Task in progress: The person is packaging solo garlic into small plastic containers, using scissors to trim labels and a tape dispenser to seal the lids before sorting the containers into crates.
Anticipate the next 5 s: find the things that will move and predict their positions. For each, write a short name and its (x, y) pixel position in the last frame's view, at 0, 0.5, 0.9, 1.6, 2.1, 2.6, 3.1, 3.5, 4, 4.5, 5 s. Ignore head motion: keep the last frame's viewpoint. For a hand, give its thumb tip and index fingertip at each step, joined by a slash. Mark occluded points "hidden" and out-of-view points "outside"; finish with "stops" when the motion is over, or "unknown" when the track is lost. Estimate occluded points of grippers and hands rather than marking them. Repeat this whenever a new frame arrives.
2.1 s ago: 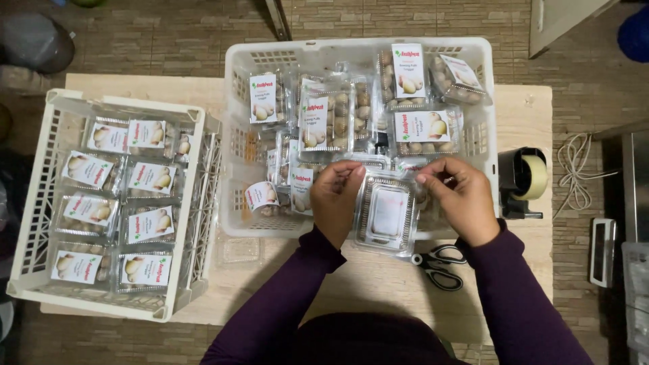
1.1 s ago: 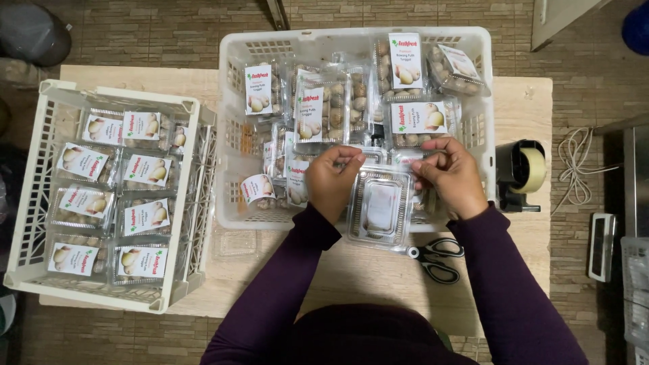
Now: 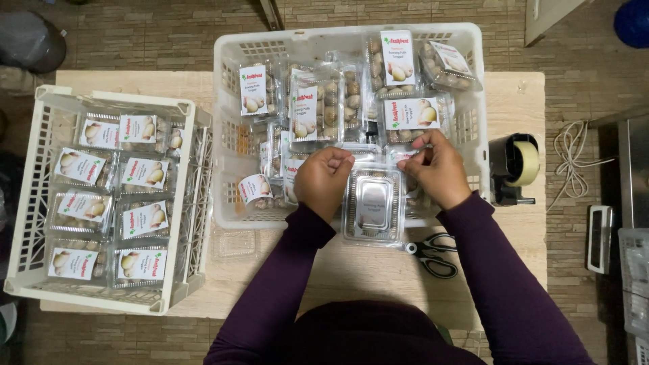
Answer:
clear plastic clamshell container with garlic label: (373, 206) (373, 205) (374, 207) (375, 211) (375, 214) (376, 222) (377, 229) (375, 225) (374, 208) (376, 201) (369, 200)
left hand: (352, 162)/(351, 161) (349, 163)/(340, 155) (345, 164)/(332, 149) (386, 184)/(379, 164) (384, 183)/(377, 167) (377, 184)/(372, 177) (362, 189)/(350, 197) (357, 182)/(341, 194) (349, 182)/(337, 170) (362, 236)/(354, 203) (361, 244)/(351, 221)
right hand: (398, 167)/(412, 151) (399, 170)/(411, 152) (403, 170)/(415, 152) (386, 173)/(383, 168) (386, 170)/(385, 168) (384, 179)/(388, 182) (378, 181)/(390, 187) (380, 178)/(395, 187) (408, 174)/(410, 186) (434, 197)/(431, 191) (525, 246)/(526, 241)

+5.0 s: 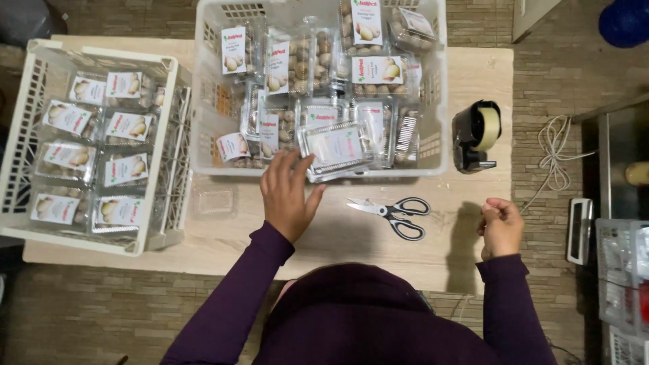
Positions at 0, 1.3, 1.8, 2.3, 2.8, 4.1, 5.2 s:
black tape dispenser with tape roll: (477, 134) (477, 134) (479, 140) (485, 140) (484, 145) (487, 139) (487, 139)
strip of clear tape: hidden (492, 182) (482, 194) (482, 198) (484, 199) (415, 222) (343, 209)
left hand: (325, 188)/(315, 163) (487, 177)/(481, 169) (484, 181)/(477, 172) (493, 179)/(488, 186) (486, 182)/(487, 188) (408, 214)/(390, 205) (319, 207)/(317, 207)
right hand: (486, 205)/(488, 201) (499, 192)/(499, 198) (489, 211)/(489, 217) (480, 209)/(480, 214) (487, 206)/(485, 206) (426, 226)/(426, 225) (365, 210)/(366, 209)

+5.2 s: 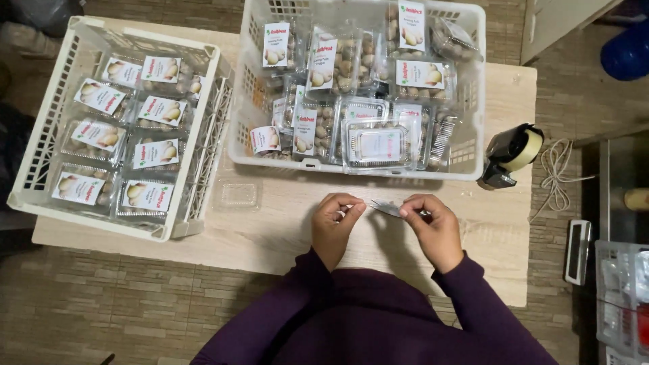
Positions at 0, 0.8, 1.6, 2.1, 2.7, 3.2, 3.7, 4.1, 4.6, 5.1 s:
strip of clear tape: (383, 208) (384, 189) (386, 195) (389, 188) (385, 186) (344, 154) (343, 149) stops
left hand: (362, 204)/(360, 203) (360, 189)/(332, 169) (363, 192)/(337, 169) (366, 184)/(340, 167) (359, 188)/(340, 172) (330, 170)/(320, 167) (330, 171)/(328, 173) (333, 169)/(329, 171) (337, 165)/(337, 171) (339, 167)/(339, 172)
right hand: (402, 211)/(404, 210) (405, 186)/(423, 157) (408, 200)/(419, 168) (411, 185)/(428, 156) (408, 189)/(414, 162) (357, 135)/(349, 117) (355, 126)/(336, 111) (341, 119)/(323, 105) stops

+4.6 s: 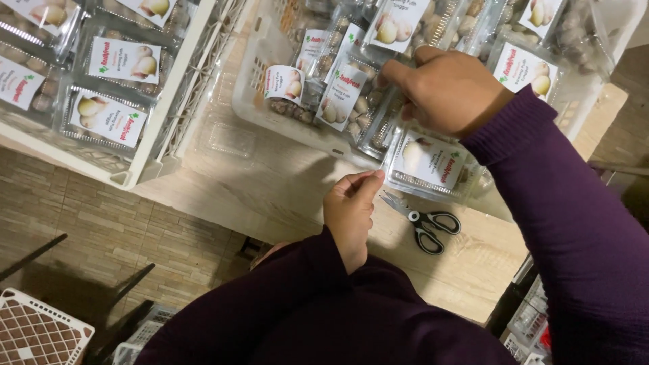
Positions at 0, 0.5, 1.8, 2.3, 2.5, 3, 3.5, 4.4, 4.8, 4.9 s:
clear plastic clamshell container with garlic label: (428, 160) (428, 160) (428, 188) (408, 188) (406, 187) (405, 187) (399, 188) stops
strip of clear tape: (392, 147) (393, 148) (424, 153) (454, 152) (455, 154) (451, 151) (446, 152) hidden hidden hidden
left hand: (380, 171)/(376, 175) (380, 173)/(377, 177) (395, 172)/(395, 177) (444, 162)/(454, 144) (450, 179)/(460, 143) (449, 179)/(452, 143) (441, 177)/(444, 140) (422, 138)/(424, 133) (432, 148)/(422, 152) (430, 149)/(417, 152)
right hand: (404, 114)/(384, 81) (408, 108)/(384, 81) (459, 140)/(460, 115) (463, 160)/(473, 150) (460, 160)/(467, 151) (457, 151)/(455, 147) (455, 157)/(457, 159) (451, 159)/(455, 164) (441, 154)/(444, 156) (435, 154)/(439, 158)

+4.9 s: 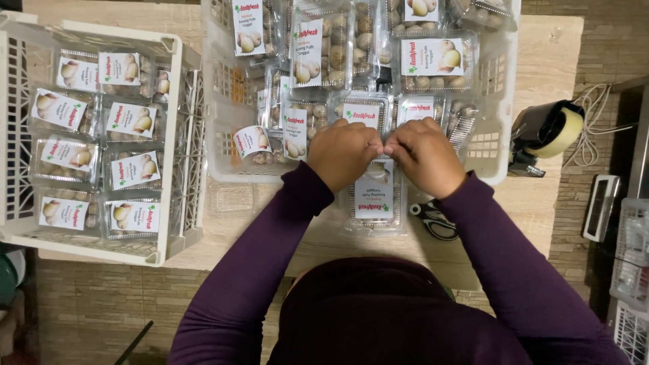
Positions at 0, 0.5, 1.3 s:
clear plastic clamshell container with garlic label: (373, 192) (379, 200) (384, 169)
left hand: (378, 148)/(372, 154) (364, 164)/(358, 168) (345, 168)/(341, 174)
right hand: (386, 150)/(392, 152) (383, 151)/(396, 165) (498, 169)/(489, 170)

